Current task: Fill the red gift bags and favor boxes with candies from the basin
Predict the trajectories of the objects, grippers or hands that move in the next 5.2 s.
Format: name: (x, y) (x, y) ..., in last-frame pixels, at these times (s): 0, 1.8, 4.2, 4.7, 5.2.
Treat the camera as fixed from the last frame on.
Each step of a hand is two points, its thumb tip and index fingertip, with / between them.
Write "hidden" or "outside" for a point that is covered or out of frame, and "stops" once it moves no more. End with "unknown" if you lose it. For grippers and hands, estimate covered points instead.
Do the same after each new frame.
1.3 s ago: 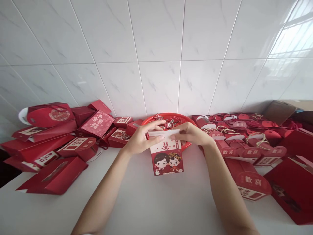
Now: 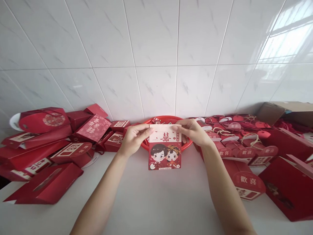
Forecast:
gift bag with cartoon wedding couple: (165, 148) (287, 193) (287, 179) stops
plain red gift bag with oval window: (132, 132) (132, 132) (130, 127) (139, 131) (165, 160)
left hand: (155, 129)/(156, 132) (174, 147)/(173, 145) (131, 130)/(126, 129) (124, 137)/(122, 118) (154, 148)/(156, 138)
right hand: (172, 129)/(176, 134) outside/(304, 198) (197, 176)/(195, 181) (184, 161)/(181, 152) (170, 151)/(171, 147)

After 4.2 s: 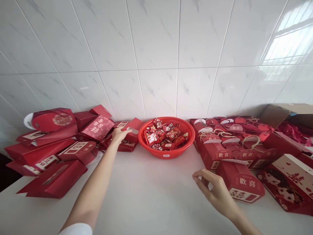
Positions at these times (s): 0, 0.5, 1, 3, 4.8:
plain red gift bag with oval window: (132, 128) (140, 131) (164, 160) (173, 181) (173, 181)
left hand: (133, 131)/(128, 130) (126, 137)/(124, 119) (153, 148)/(156, 138) unknown
right hand: (195, 176)/(194, 182) (182, 161)/(180, 152) (169, 151)/(170, 147) (176, 125)/(176, 128) (181, 121)/(181, 124)

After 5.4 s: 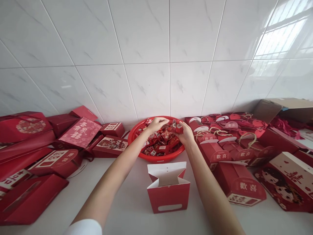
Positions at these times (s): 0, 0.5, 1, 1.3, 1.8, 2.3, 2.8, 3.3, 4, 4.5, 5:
left hand: (170, 121)/(170, 126) (165, 137)/(166, 132) (156, 126)/(158, 122) (161, 137)/(165, 133) (162, 138)/(167, 138) (157, 143)/(165, 139) (163, 133)/(167, 127) (166, 143)/(170, 138) (166, 136)/(165, 131) (162, 145)/(165, 138) (164, 145)/(166, 140)

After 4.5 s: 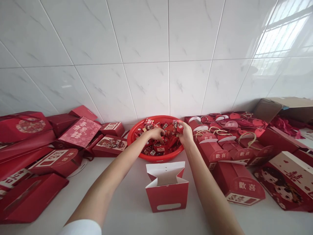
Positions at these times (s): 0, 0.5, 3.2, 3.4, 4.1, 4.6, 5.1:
left hand: (162, 144)/(165, 138) (163, 145)/(166, 139) (161, 126)/(166, 118) (165, 131)/(172, 128) (172, 144)/(172, 143) (171, 134)/(174, 128) (173, 124)/(171, 118)

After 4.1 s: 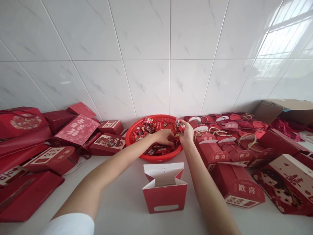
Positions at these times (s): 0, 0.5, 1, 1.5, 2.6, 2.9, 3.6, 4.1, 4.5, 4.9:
handful of red wrapped candies: (180, 127) (179, 126) (178, 127) (178, 126) (178, 126) (178, 126) (178, 126) (176, 126) (173, 122) (170, 133)
left hand: (171, 144)/(171, 143) (170, 133)/(174, 127) (172, 124)/(171, 118) (170, 126)/(173, 126) (167, 131)/(171, 127) (166, 131)/(171, 125) (161, 128)/(169, 127) (163, 124)/(167, 123) (159, 126)/(157, 119) (158, 171)/(159, 177)
right hand: (181, 121)/(181, 121) (180, 121)/(181, 121) (178, 122)/(180, 121) (179, 121)/(180, 121) (180, 120)/(180, 120) (180, 120)/(180, 120) (180, 121)/(181, 120) (176, 119)/(177, 118) (170, 114)/(174, 114) (163, 138)/(162, 127)

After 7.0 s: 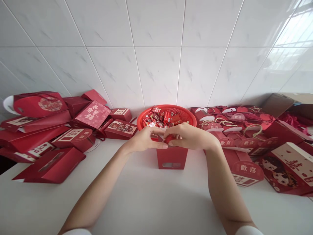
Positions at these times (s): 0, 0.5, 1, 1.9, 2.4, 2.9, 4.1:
plain red gift bag with oval window: (172, 155) (172, 154) (168, 145) (167, 149) (171, 160) outside (283, 168)
left hand: (170, 148)/(171, 141) (169, 143)/(170, 137) (163, 130)/(164, 121) (158, 129)/(155, 126) (164, 132)/(163, 125) (164, 133)/(165, 129) (128, 120)/(130, 117)
right hand: (171, 142)/(166, 144) (173, 135)/(166, 138) (175, 129)/(172, 113) (173, 124)/(172, 126) (186, 135)/(188, 142) outside (220, 162)/(217, 164)

